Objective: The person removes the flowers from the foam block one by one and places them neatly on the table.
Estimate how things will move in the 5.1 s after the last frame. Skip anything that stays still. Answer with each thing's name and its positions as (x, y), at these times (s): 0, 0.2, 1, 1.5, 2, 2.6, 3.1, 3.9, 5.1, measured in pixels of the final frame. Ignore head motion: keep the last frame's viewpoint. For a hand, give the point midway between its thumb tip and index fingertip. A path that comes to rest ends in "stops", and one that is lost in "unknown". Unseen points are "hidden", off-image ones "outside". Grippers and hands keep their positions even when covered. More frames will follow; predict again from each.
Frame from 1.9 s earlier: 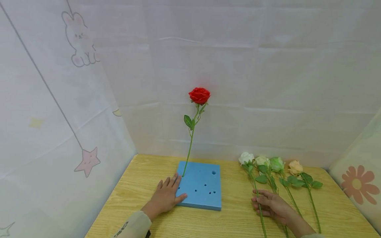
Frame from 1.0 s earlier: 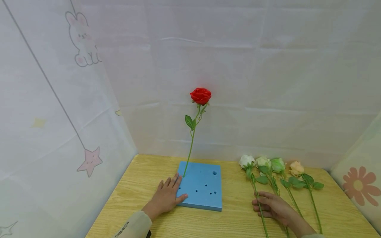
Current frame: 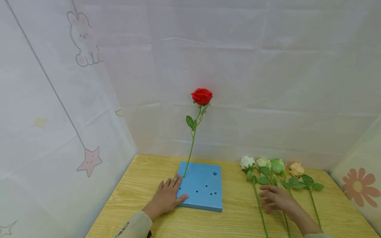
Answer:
right hand: (256, 190) (255, 188) (248, 181) (241, 176) (233, 171) (224, 167) (217, 165) (206, 161) (193, 151)

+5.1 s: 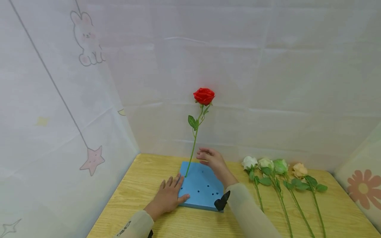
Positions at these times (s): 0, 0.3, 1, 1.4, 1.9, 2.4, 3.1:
red rose: (197, 129) (197, 129) (197, 129) (197, 129) (197, 129) (197, 125) (200, 121)
right hand: (194, 151) (192, 149) (187, 147) (185, 147) (185, 146) (185, 144) (188, 142)

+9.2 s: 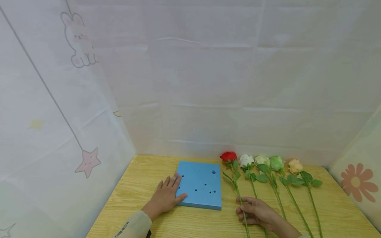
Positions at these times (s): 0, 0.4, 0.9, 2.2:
right hand: (233, 204) (233, 205) (235, 204) (241, 201)

